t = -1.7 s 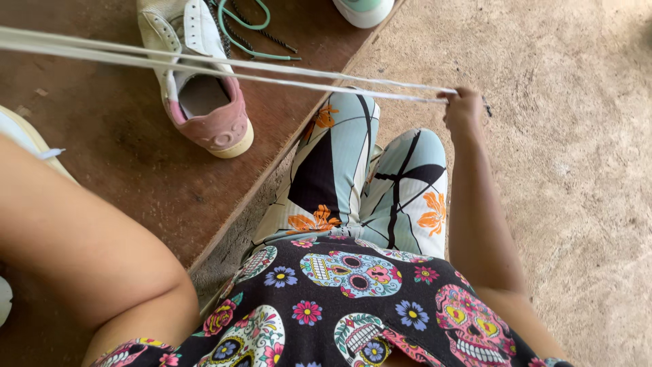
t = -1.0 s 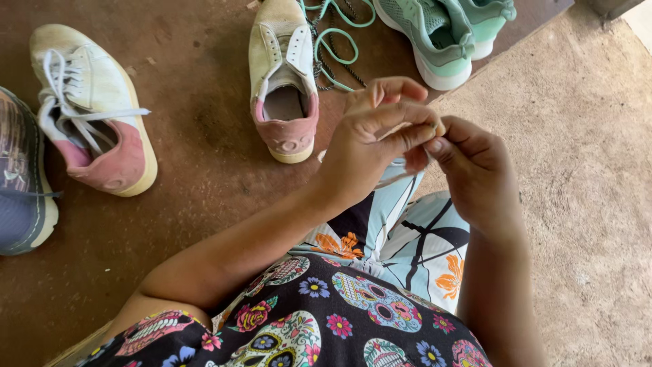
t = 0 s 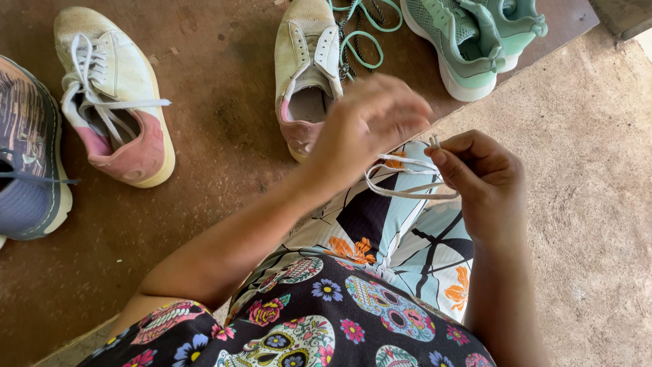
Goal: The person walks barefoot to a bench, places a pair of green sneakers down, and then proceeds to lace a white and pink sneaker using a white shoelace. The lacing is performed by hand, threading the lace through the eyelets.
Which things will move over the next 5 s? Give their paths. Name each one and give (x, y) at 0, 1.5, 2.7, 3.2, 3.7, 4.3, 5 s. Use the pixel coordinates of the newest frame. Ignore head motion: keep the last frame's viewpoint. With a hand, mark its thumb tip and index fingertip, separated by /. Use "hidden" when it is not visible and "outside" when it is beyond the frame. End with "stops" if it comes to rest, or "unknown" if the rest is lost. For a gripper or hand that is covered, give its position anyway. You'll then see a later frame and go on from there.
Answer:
white and pink sneaker: (309, 73) (309, 73) (309, 73) (326, 135) (320, 126) stops
white shoelace: (399, 177) (392, 184) (402, 169) (388, 165) (379, 165) stops
left hand: (421, 122)/(422, 106) (389, 149)/(398, 128) (397, 86)/(390, 77) (345, 107)/(335, 85) (345, 72)/(341, 75) (342, 72)/(345, 73) (345, 74)/(342, 80)
right hand: (436, 152)/(436, 154) (409, 153)/(408, 150) (413, 101)/(421, 100) (377, 95)/(381, 92) (364, 98)/(370, 94) (372, 85)/(378, 83) (364, 90)/(370, 91)

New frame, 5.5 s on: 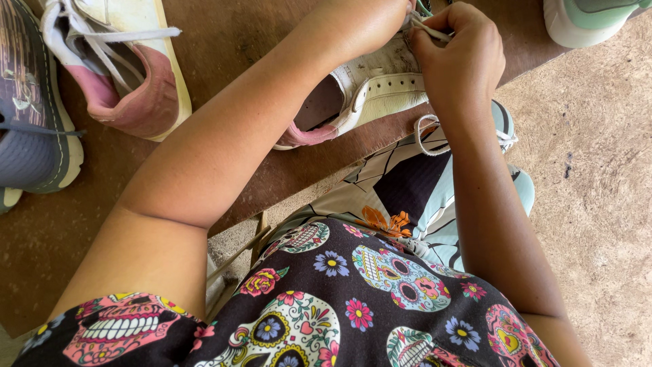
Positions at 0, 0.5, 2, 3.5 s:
right hand: (418, 32)/(428, 32) (420, 32)/(427, 31) (423, 23)/(429, 20) (411, 23)/(425, 15)

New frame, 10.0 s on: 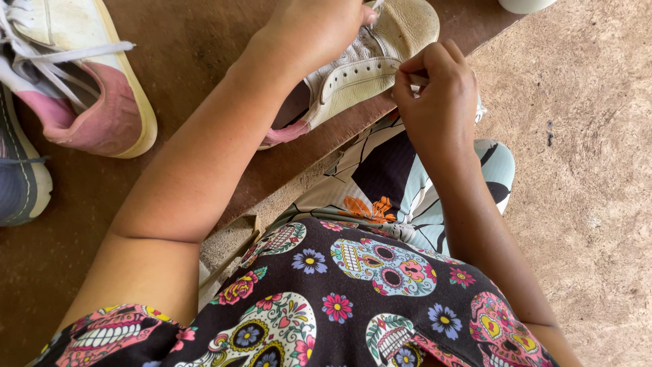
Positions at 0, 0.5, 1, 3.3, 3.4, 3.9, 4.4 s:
white shoelace: (416, 90) (400, 94) (399, 93) (404, 97) (404, 97) (393, 90) (397, 93)
left hand: (368, 10)/(354, 13) outside/(369, 17) (367, 2)/(359, 12) (361, 0)/(350, 26) (361, 0)/(350, 26) (354, 4)/(347, 24) outside/(367, 12)
right hand: (399, 72)/(410, 72) (401, 69)/(405, 66) (401, 75)/(408, 73) (399, 77)/(401, 59) (398, 77)/(402, 60) (400, 65)/(401, 57) (388, 76)/(405, 66)

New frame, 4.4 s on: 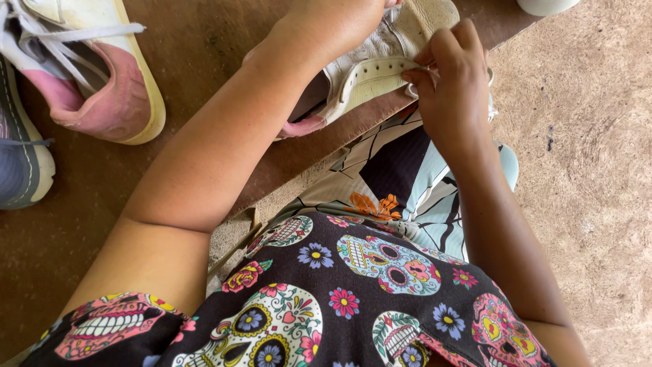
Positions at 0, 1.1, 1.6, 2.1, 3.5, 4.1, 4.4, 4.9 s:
white and pink sneaker: (363, 61) (364, 80) (367, 78) (371, 69) (407, 67) stops
white shoelace: (412, 90) (410, 91) (409, 83) (411, 92) (431, 91) (420, 87) (481, 54) (441, 102)
left hand: outside/(387, 4) (396, 54)/(400, 61) (421, 14)/(420, 12) (383, 23)/outside (434, 50)/(439, 36) (431, 23)/(403, 50) (430, 27)/(408, 52) (429, 20)/(413, 43)
right hand: (404, 72)/(423, 62) (400, 86)/(416, 63) (407, 66)/(414, 64) (409, 21)/(408, 16) (431, 30)/(430, 23) (429, 70)/(443, 41) (532, 3)/outside outside

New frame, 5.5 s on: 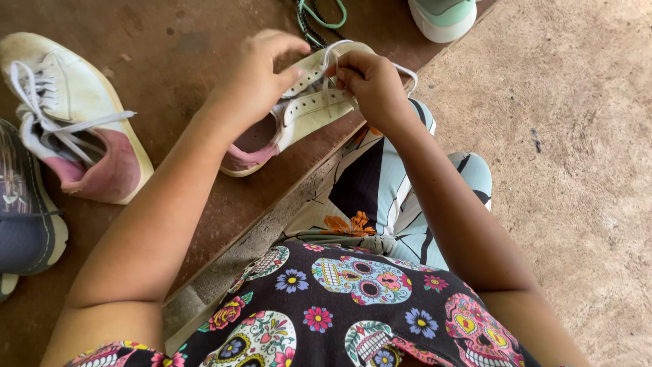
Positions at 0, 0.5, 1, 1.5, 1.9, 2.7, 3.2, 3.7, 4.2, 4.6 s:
white and pink sneaker: (300, 102) (295, 109) (288, 110) (291, 107) (292, 110) (296, 127) (296, 127) (296, 127) (307, 114) (311, 92)
white shoelace: (331, 73) (325, 62) (324, 63) (337, 115) (451, 172) (369, 169) (357, 161) (325, 159) (331, 155) (319, 144)
left hand: (307, 74)/(306, 45) (314, 136)/(305, 66) (331, 115)/(298, 64) (336, 120)/(297, 62) (331, 117)/(305, 89) (322, 95)/(330, 100) (336, 94)/(308, 95) (324, 79)/(321, 91) (319, 71)/(315, 96) (314, 99)/(303, 122)
right hand: (338, 74)/(331, 74) (326, 110)/(318, 98) (330, 76)/(335, 76) (408, 109)/(416, 115) (563, 147)/(577, 161) (454, 23)/(456, 26) (379, 113)/(376, 98) (322, 121)/(324, 128) (333, 41)/(342, 46) (344, 24)/(348, 23)

